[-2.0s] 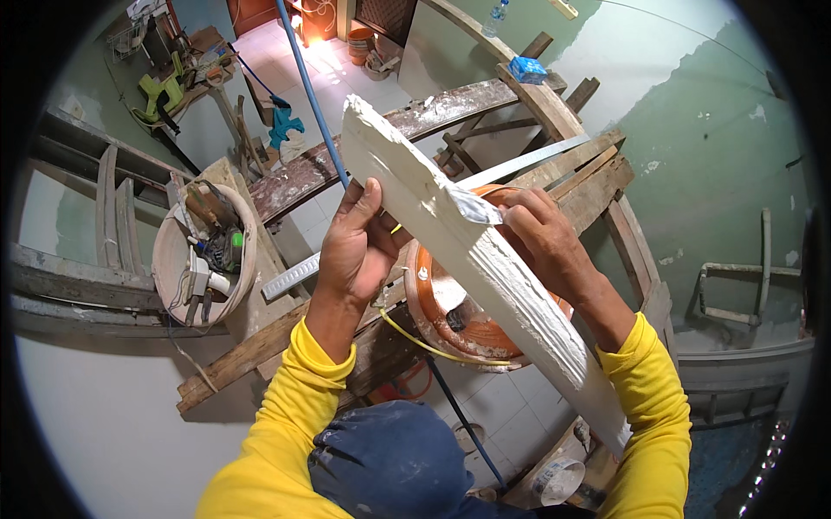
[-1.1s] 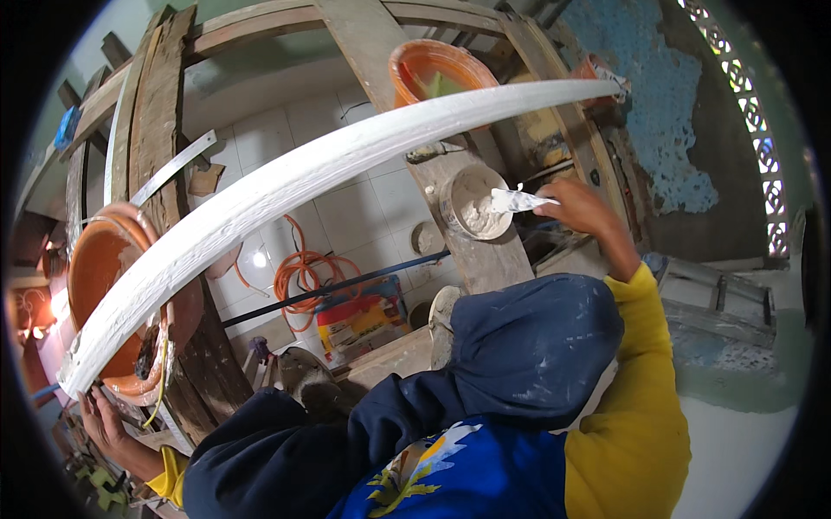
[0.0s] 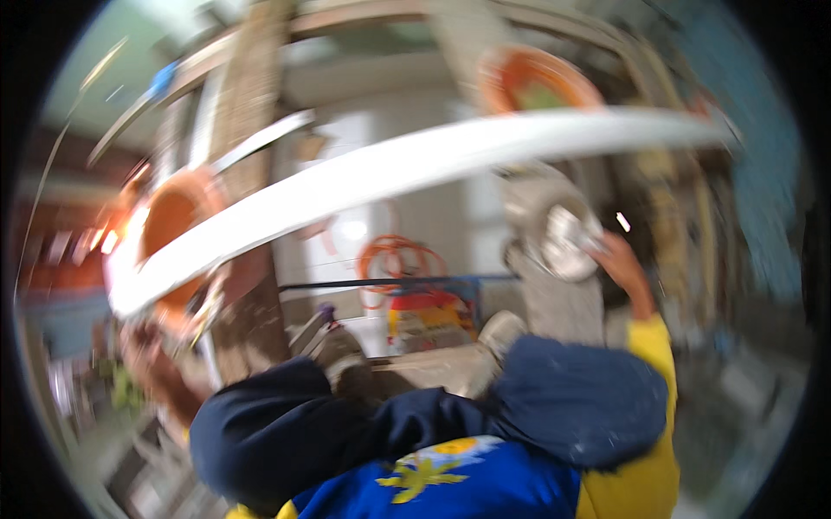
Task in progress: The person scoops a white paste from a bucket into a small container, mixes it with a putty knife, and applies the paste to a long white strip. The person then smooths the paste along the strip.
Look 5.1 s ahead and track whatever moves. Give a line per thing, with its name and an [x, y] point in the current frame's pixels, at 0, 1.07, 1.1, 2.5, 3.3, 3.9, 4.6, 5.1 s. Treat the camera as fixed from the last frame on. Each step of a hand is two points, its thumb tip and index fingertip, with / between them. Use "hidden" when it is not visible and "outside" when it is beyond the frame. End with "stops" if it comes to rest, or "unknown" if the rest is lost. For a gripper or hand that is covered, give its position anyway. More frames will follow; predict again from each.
long white molding strip: [370, 175] [297, 176] [295, 177] [286, 171] [294, 172] [293, 179] [412, 161] [401, 153]
putty knife: [587, 241] [151, 186] [151, 192] [167, 174] [232, 155] [232, 121] [610, 255] [575, 244]
left hand: [130, 314]/[136, 303] [161, 263]/[165, 247] [160, 264]/[164, 247] [154, 261]/[153, 242] [152, 260]/[149, 242] [153, 263]/[151, 244] [158, 253]/[166, 243] [149, 256]/[158, 250]
right hand: [592, 262]/[593, 252] [163, 192]/[161, 193] [160, 197]/[159, 199] [176, 171]/[160, 172] [243, 151]/[222, 155] [249, 124]/[232, 121] [618, 256]/[622, 254] [579, 245]/[582, 245]

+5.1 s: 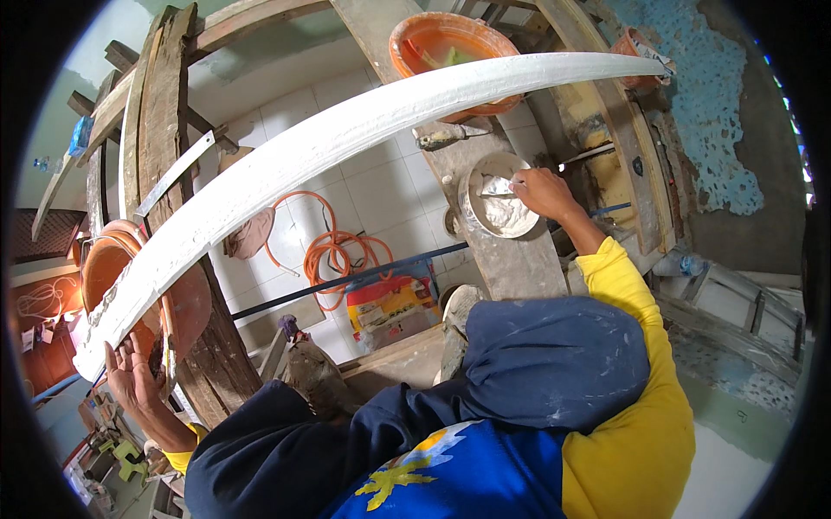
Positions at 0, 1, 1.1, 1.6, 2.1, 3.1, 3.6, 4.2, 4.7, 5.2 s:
long white molding strip: [305, 149] [191, 231] [162, 246] [136, 259] [139, 248] [155, 236] [137, 251] [159, 230] [135, 242] [115, 268]
putty knife: [509, 187] [336, 187] [240, 132] [106, 222] [204, 138] [260, 106] [137, 195] [202, 139] [177, 136] [145, 173]
left hand: [105, 344]/[111, 335] [105, 331]/[111, 308] [93, 342]/[97, 316] [79, 356]/[79, 329] [78, 361]/[76, 330] [80, 363]/[74, 333] [81, 362]/[76, 331] [80, 360]/[74, 330] [82, 353]/[76, 320] [81, 349]/[75, 319]
right hand: [513, 187]/[517, 186] [341, 189]/[333, 191] [267, 169]/[253, 147] [133, 232]/[112, 226] [210, 155]/[190, 155] [254, 120]/[229, 121] [155, 198]/[136, 183] [218, 155]/[197, 132] [182, 148]/[178, 139] [159, 187]/[137, 173]

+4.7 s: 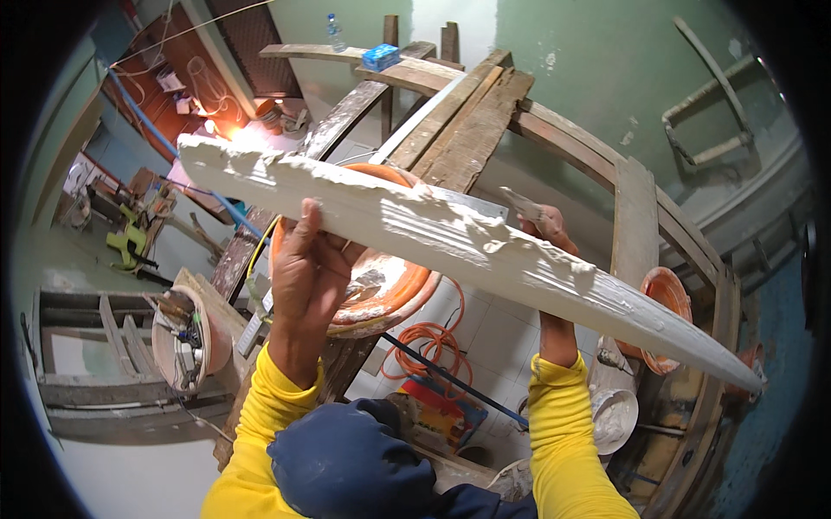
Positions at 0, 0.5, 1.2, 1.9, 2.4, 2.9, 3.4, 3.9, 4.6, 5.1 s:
long white molding strip: [461, 240] [439, 235] [481, 251] [508, 265] [538, 269] [482, 236] [482, 236] [482, 236] [482, 236] [429, 220]
putty knife: [530, 211] [519, 220] [576, 231] [566, 399] [616, 435] [609, 422] [612, 401] [328, 267] [239, 261] [218, 235]
left hand: [296, 209]/[324, 188] [304, 209]/[325, 187] [300, 206]/[316, 184] [316, 206]/[327, 197] [301, 196]/[314, 193] [310, 208]/[317, 202] [318, 222]/[335, 216] [339, 338]/[364, 302] [247, 279]/[257, 257] [226, 245]/[233, 234]
right hand: [530, 226]/[522, 210] [526, 246]/[506, 205] [571, 260]/[563, 227] [566, 419]/[569, 397] [621, 442]/[625, 439] [609, 432]/[613, 419] [614, 425]/[618, 406] [368, 323]/[366, 302] [516, 305]/[501, 287] [559, 269]/[559, 252]

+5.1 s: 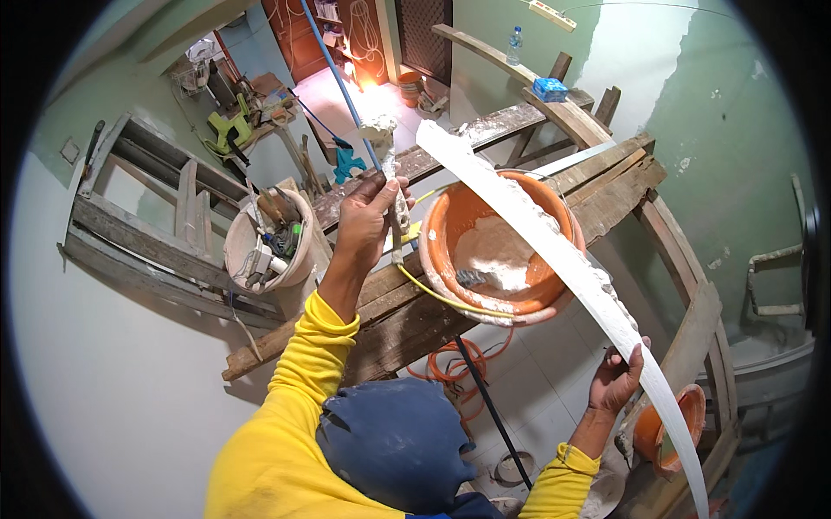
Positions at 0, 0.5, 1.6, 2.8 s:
long white molding strip: [561, 257] [576, 231] [580, 215] [577, 213]
putty knife: [387, 169] [407, 137] [407, 118] [432, 128]
left hand: [392, 182]/[401, 176] [415, 158]/[421, 152] [414, 143]/[407, 127] [433, 158]/[425, 137]
right hand: [640, 346]/[643, 333] [665, 339]/[663, 326] [672, 338]/[669, 324] [668, 329]/[665, 317]

